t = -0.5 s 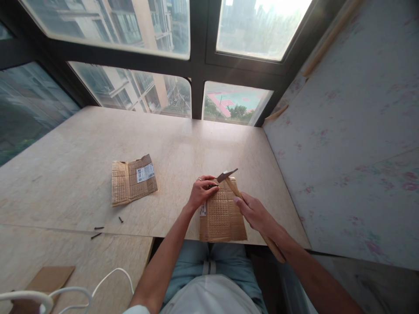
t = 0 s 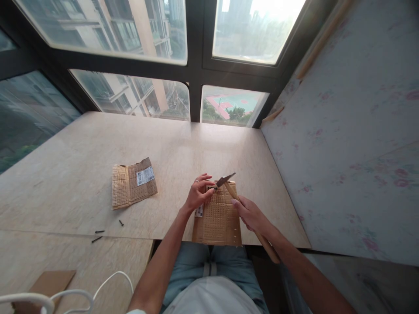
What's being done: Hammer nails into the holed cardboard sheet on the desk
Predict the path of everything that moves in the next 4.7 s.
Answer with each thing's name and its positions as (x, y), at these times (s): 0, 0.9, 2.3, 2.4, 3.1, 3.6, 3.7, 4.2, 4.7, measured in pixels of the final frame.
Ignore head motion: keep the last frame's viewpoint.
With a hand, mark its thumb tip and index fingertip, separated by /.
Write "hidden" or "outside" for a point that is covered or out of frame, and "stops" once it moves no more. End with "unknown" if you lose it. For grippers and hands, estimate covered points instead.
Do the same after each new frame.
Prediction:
wooden-handled hammer: (242, 206) (260, 222) (259, 216) (260, 216) (268, 226) stops
black nail: (97, 239) hidden (61, 256) (70, 250) (202, 188) (222, 184) (224, 184) stops
left hand: (213, 190)/(214, 186) (103, 243)/(102, 234) (99, 234)/(99, 232) (108, 229)/(106, 227) (201, 182)/(199, 183) (219, 185)/(217, 184) (220, 186)/(219, 185) stops
right hand: (232, 199)/(234, 207) (248, 214)/(252, 216) (246, 220)/(253, 222) (247, 220)/(253, 222) (257, 218)/(259, 223) stops

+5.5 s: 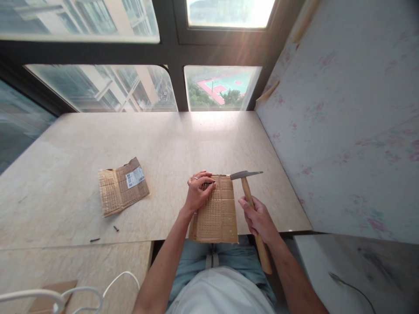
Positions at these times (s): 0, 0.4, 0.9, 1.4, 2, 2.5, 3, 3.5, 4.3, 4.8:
wooden-handled hammer: (251, 206) (245, 202) (246, 201) (245, 197) (245, 196) (245, 196) (252, 195) (240, 202) (244, 197) (238, 200)
right hand: (240, 200)/(241, 204) (233, 197)/(235, 198) (235, 194)/(239, 198) (234, 192)/(238, 196) (234, 191)/(238, 195) (234, 191)/(238, 195) (244, 189)/(243, 194) (231, 198)/(236, 208) (232, 194)/(236, 204) (230, 197)/(235, 205)

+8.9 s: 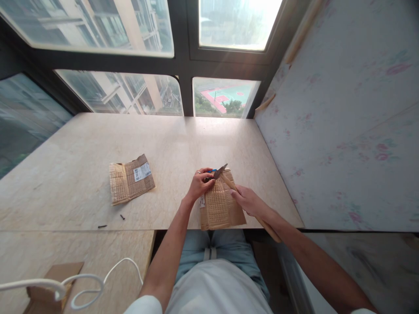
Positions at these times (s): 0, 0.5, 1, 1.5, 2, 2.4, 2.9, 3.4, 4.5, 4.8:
wooden-handled hammer: (238, 193) (241, 191) (239, 192) (243, 188) (242, 188) (242, 186) (245, 185) (244, 184) (243, 186) (239, 184)
black nail: (215, 181) (216, 178) (215, 180) (216, 177) (215, 174) stops
left hand: (214, 180)/(215, 178) (215, 179)/(216, 178) (214, 178)/(216, 177) (214, 177)/(215, 176) (214, 175)/(215, 174) (214, 175)/(215, 174) (214, 174)/(215, 173) (214, 173)/(215, 172) (214, 175)/(214, 171) (210, 174)/(210, 169)
right hand: (231, 189)/(232, 196) (232, 187)/(232, 194) (232, 188)/(234, 195) (234, 185)/(237, 192) (232, 185)/(235, 192) (233, 184)/(235, 191) (234, 181)/(239, 188) (232, 181)/(235, 187) (233, 182)/(236, 188) (230, 181)/(231, 188)

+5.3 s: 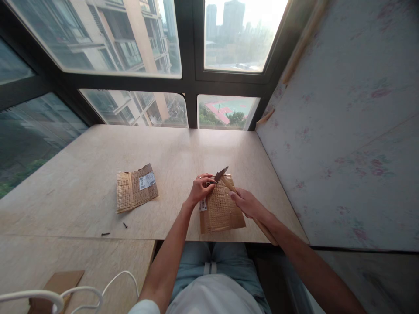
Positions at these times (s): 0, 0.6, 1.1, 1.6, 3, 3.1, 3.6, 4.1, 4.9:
wooden-handled hammer: (238, 196) (237, 195) (241, 199) (233, 197) (229, 197) (229, 197) (228, 196) (231, 195) (241, 196)
left hand: (214, 184)/(215, 182) (211, 185)/(212, 181) (212, 185)/(213, 182) (212, 185)/(213, 183) (211, 189)/(208, 179) (211, 189)/(209, 179) (210, 187)/(209, 180) (208, 184)/(210, 184) (199, 186)/(201, 180)
right hand: (230, 192)/(231, 199) (229, 191)/(232, 199) (231, 194)/(234, 201) (225, 193)/(228, 200) (220, 194)/(222, 201) (221, 193)/(222, 200) (220, 193)/(221, 199) (223, 192)/(223, 199) (232, 192)/(235, 201)

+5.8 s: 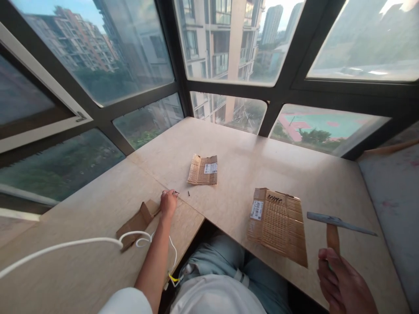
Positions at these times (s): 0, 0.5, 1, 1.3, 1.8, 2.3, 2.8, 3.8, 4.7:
wooden-handled hammer: (335, 253) (328, 249) (326, 253) (332, 262) (343, 270) (342, 270) (344, 274) (344, 261) (314, 224)
black nail: (176, 193) (179, 190) (214, 182) (258, 183) (304, 191) (308, 194) (307, 199) (303, 200) (297, 197)
left hand: (176, 194)/(176, 191) (178, 190)/(178, 191) (210, 185)/(209, 182) (247, 185)/(244, 180) (284, 193)/(288, 193) (286, 196)/(289, 196) (284, 198)/(288, 198) (283, 199)/(288, 195) (282, 199)/(288, 189)
right hand: (321, 249)/(319, 258) (315, 247)/(316, 258) (314, 247)/(312, 257) (324, 250)/(318, 261) (335, 252)/(325, 262) (334, 253)/(324, 262) (336, 256)/(326, 265) (335, 245)/(327, 255) (304, 214)/(303, 224)

